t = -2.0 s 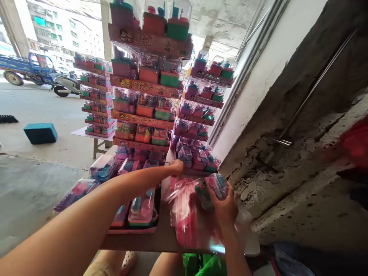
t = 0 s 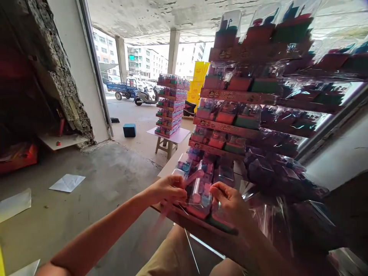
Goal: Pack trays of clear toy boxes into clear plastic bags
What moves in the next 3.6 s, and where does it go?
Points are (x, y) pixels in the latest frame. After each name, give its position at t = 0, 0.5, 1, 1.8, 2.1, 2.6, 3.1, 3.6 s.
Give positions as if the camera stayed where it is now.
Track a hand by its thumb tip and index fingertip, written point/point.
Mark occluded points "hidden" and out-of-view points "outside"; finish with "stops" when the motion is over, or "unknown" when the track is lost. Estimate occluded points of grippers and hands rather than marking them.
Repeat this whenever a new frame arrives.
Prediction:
clear plastic bag: (187, 207) (220, 202) (228, 206) (202, 230) (203, 239) (169, 234) (171, 206) (158, 159)
left hand: (190, 194)/(182, 191) (194, 196)/(198, 198) (194, 188)/(193, 190) (198, 206)/(208, 212) (206, 202)/(210, 207) (153, 161)/(153, 164) (153, 137)/(151, 142) (145, 114)/(149, 122)
right hand: (210, 187)/(211, 197) (237, 184)/(239, 191) (264, 197)/(268, 195) (208, 193)/(205, 196) (211, 193)/(209, 198) unknown

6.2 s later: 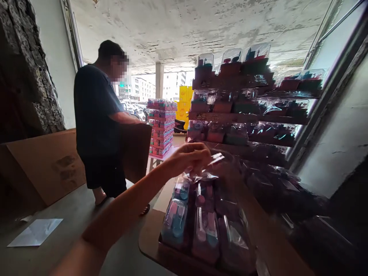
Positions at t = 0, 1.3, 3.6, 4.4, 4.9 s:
clear toy box with green base: (327, 239) (327, 239) (247, 179) (227, 179) (227, 183)
clear plastic bag: (210, 172) (205, 168) (213, 248) (211, 240) (207, 234)
left hand: (211, 151)/(208, 159) (169, 161)/(167, 168) (219, 229)/(226, 218) (204, 246)/(211, 227) (168, 241)/(170, 245)
right hand: (218, 167)/(215, 169) (231, 181)/(231, 183) (250, 174)/(254, 155) (224, 174)/(223, 157) unknown

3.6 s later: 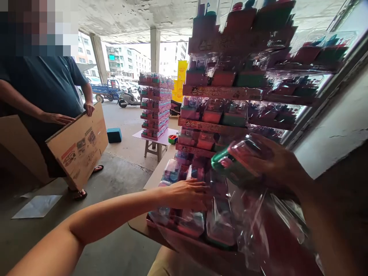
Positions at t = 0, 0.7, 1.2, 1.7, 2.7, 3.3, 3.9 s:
clear toy box with green base: (240, 163) (218, 163) (219, 168) stops
clear plastic bag: (198, 226) (196, 221) (193, 216) (191, 225) (192, 217) stops
left hand: (206, 210)/(214, 199) (188, 227)/(198, 210) (152, 223)/(157, 224) (154, 227)/(150, 241) (152, 227)/(154, 227) (153, 225)/(154, 227) (152, 224)/(152, 220)
right hand: (245, 157)/(252, 137) (217, 158)/(217, 140) unknown

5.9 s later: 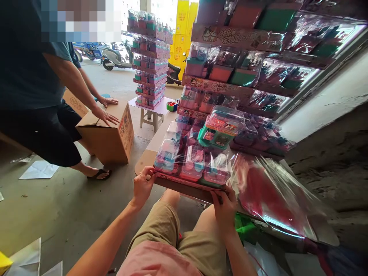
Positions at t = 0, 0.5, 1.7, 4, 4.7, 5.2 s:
clear plastic bag: (190, 167) (193, 169) (194, 165) (183, 169) (196, 164) (196, 163)
cardboard tray of toy boxes: (193, 157) (195, 159) (194, 156) (187, 171) (199, 164) (200, 160)
left hand: (157, 172)/(155, 171) (155, 173)/(156, 171) (164, 175)/(157, 170) (150, 161)/(149, 151) (157, 139)/(158, 136) (154, 149)/(165, 148)

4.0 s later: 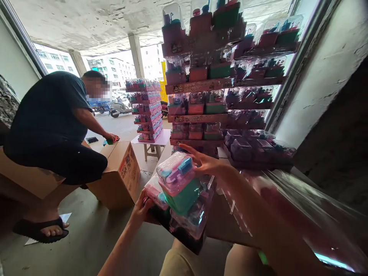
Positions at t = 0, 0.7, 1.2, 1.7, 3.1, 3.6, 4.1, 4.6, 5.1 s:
clear plastic bag: (181, 203) (196, 194) (197, 192) (200, 197) (197, 195) (198, 196) (197, 195) (196, 197) (195, 194)
cardboard tray of toy boxes: (181, 205) (196, 194) (197, 189) (195, 189) (192, 190) stops
left hand: (150, 200)/(150, 188) (156, 175)/(157, 170) (153, 186)/(165, 182) (161, 201)/(159, 194) (164, 215)/(160, 223) (163, 216)/(159, 225) (164, 216)/(160, 226) (161, 213)/(158, 223) (160, 213)/(155, 220)
right hand: (190, 176)/(177, 149) (213, 148)/(211, 138) unknown

